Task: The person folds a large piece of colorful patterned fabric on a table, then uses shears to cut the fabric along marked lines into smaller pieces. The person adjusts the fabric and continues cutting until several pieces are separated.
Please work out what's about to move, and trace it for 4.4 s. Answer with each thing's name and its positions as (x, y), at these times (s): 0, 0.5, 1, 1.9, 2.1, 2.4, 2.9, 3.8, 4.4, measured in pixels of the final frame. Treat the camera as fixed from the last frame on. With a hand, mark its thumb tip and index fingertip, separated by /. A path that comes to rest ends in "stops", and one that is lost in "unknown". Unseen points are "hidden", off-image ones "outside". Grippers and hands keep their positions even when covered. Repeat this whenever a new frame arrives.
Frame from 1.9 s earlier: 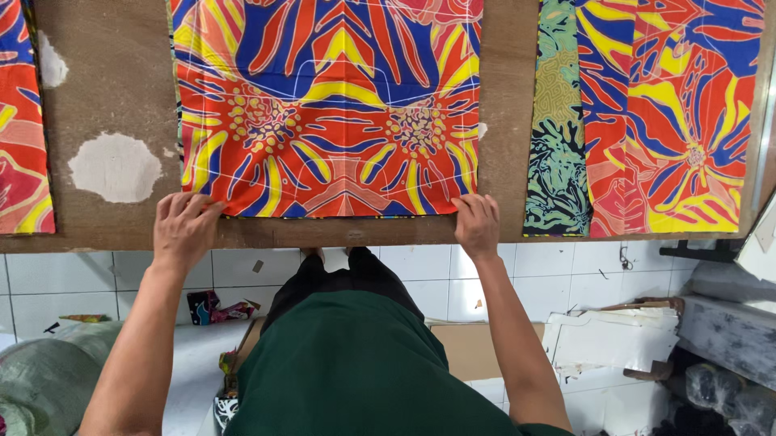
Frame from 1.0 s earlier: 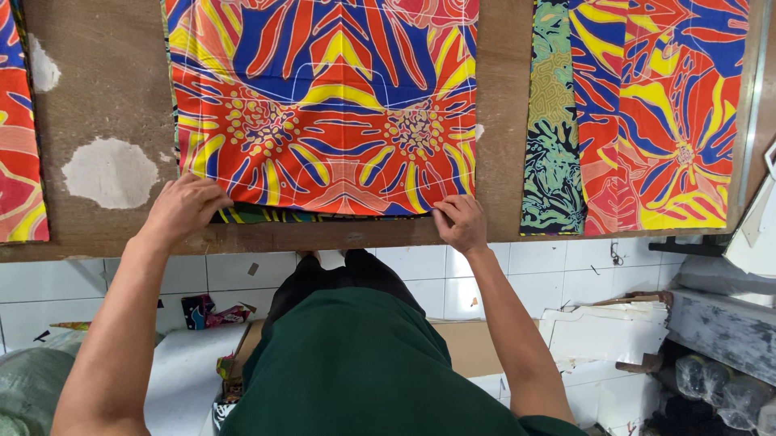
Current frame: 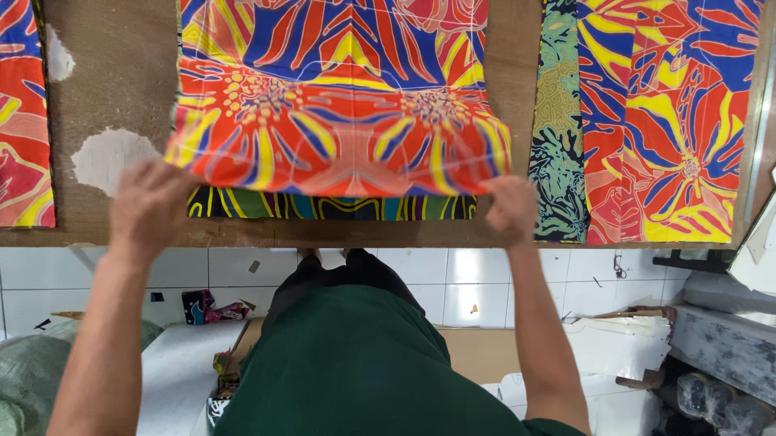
red, blue and yellow floral fabric stack: (337, 91) (338, 108) (337, 109) (335, 109) (334, 110) (334, 109) (333, 105) stops
left hand: (184, 186)/(198, 179) (229, 213)/(229, 202) (237, 221)/(231, 205) (239, 221)/(232, 209) (236, 219)/(229, 209) (232, 203)/(230, 200) (220, 204)/(229, 195) (218, 210)/(231, 200) (220, 213)/(231, 203)
right hand: (497, 193)/(486, 185) (461, 211)/(452, 202) (453, 211)/(446, 206) (438, 222)/(446, 211) (436, 216)/(443, 217) (435, 210)/(444, 214) (464, 208)/(455, 204) (467, 215)/(460, 206) (463, 214)/(456, 209)

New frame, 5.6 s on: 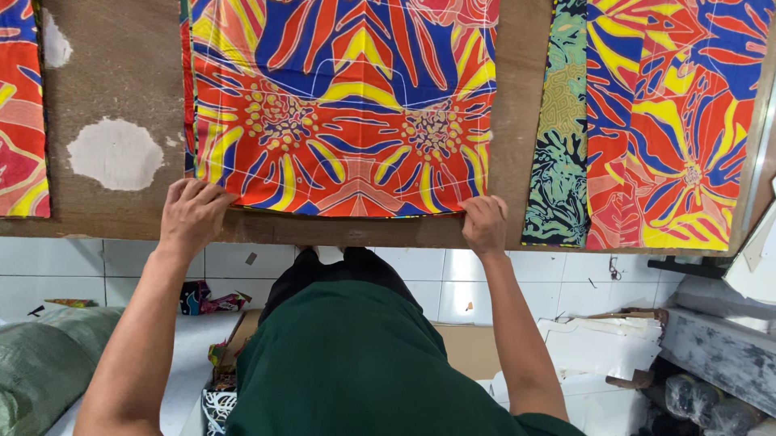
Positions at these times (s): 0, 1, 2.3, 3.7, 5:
red, blue and yellow floral fabric stack: (343, 103) (348, 96) (338, 99) (343, 91) (351, 78)
left hand: (223, 206)/(233, 196) (253, 212)/(250, 202) (266, 197)/(267, 182) (216, 196)/(226, 184) (202, 199)/(218, 186)
right hand: (468, 210)/(461, 205) (458, 204)/(452, 198) (442, 198)/(445, 197) (471, 209)/(462, 198) (498, 208)/(488, 199)

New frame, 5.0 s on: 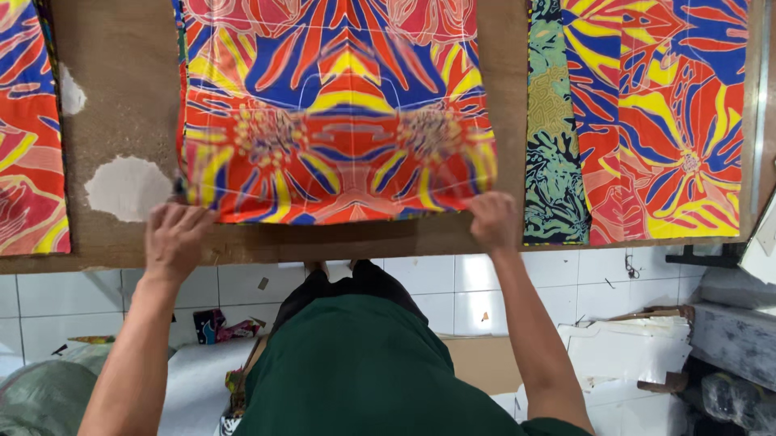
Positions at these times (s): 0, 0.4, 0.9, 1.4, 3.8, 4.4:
red, blue and yellow floral fabric stack: (333, 107) (326, 112) (342, 104) (342, 104) (382, 31) (368, 86)
left hand: (200, 226)/(215, 214) (214, 252)/(219, 239) (358, 168)/(350, 132) (252, 204)/(224, 174) unknown
right hand: (480, 212)/(469, 204) (464, 234)/(462, 228) (384, 166)/(397, 139) (429, 197)/(458, 176) outside (437, 57)/(461, 29)

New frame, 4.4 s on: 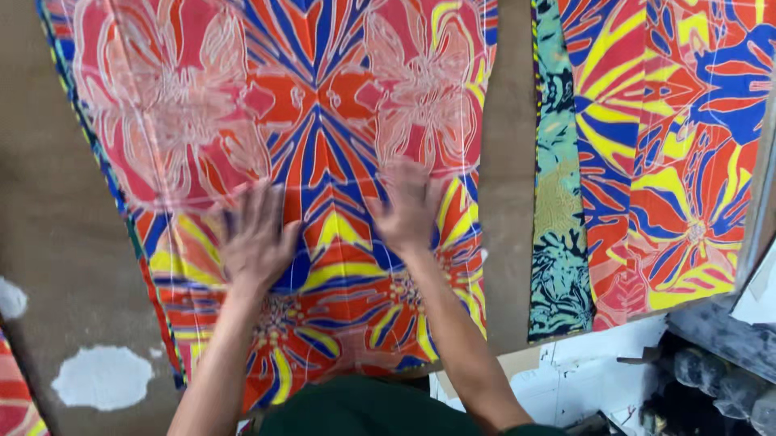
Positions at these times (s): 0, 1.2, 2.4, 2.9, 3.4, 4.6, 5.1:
black shears: hidden hidden outside outside outside (520, 379) (538, 313)
left hand: (275, 220)/(248, 182) (281, 370)/(255, 342) outside unknown
right hand: (387, 195)/(414, 163) (470, 331)/(499, 313) (397, 378)/(429, 370) (246, 435)/(251, 410) (284, 433)/(285, 427) (518, 392)/(506, 387) (550, 328)/(558, 325)

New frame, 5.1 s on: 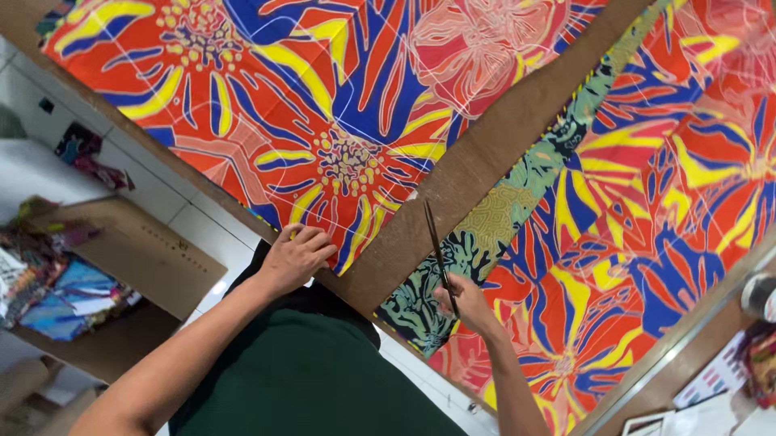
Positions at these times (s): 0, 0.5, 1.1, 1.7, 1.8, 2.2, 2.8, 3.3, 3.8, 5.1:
red, blue and yellow floral fabric stack: (321, 79) (331, 79) (307, 75) (311, 46) (311, 46) (311, 46) (311, 46) (307, 26) (301, 17) outside
black shears: (441, 264) (437, 254) (419, 234) (414, 229) (415, 229) (415, 229) (426, 227) (438, 238) (420, 215) (391, 180)
left hand: (325, 264)/(332, 250) (280, 243)/(279, 236) (289, 262)/(285, 236) (335, 234)/(344, 199) (335, 233)/(345, 199) (336, 234)/(346, 199) (343, 235)/(348, 200) (324, 219)/(321, 207) (324, 221)/(318, 222) (339, 221)/(346, 186)
right hand: (435, 289)/(442, 294) (436, 276)/(448, 281) (421, 258)/(435, 262) (414, 252)/(430, 259) (414, 250)/(428, 258) (413, 253)/(427, 258) (429, 253)/(444, 260) (448, 268)/(463, 274) (424, 236)/(438, 247) (391, 210)/(413, 219)

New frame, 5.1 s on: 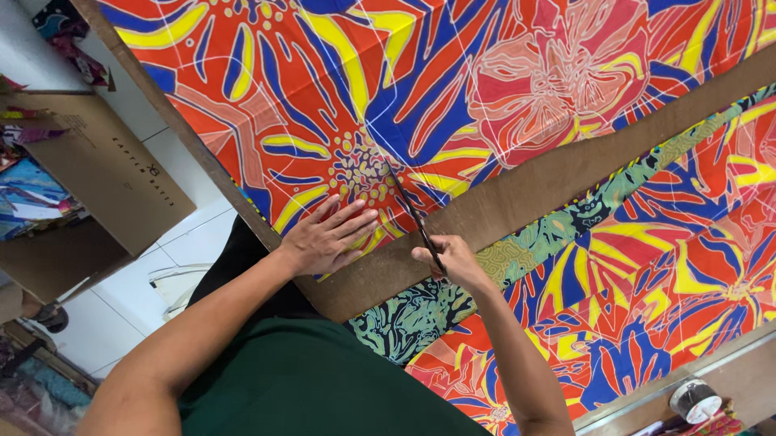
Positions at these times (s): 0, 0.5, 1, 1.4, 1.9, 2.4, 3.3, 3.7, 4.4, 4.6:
black shears: (418, 220) (411, 204) (399, 175) (389, 151) (374, 112) (347, 67) outside outside outside outside
left hand: (360, 252)/(377, 221) (361, 249)/(377, 222) (362, 249)/(376, 222) (361, 248)/(376, 220) (359, 244)/(376, 216) (353, 241)/(369, 214) (343, 239)/(361, 211) (343, 242)/(362, 213) (339, 247)/(358, 219) (339, 247)/(358, 219)
right hand: (414, 252)/(431, 262) (403, 227)/(415, 240) (394, 197)/(412, 214) (383, 174)/(406, 192) (370, 134)/(383, 156) (345, 89)/(366, 121) (311, 13)/(334, 52) outside/(324, 22) outside outside

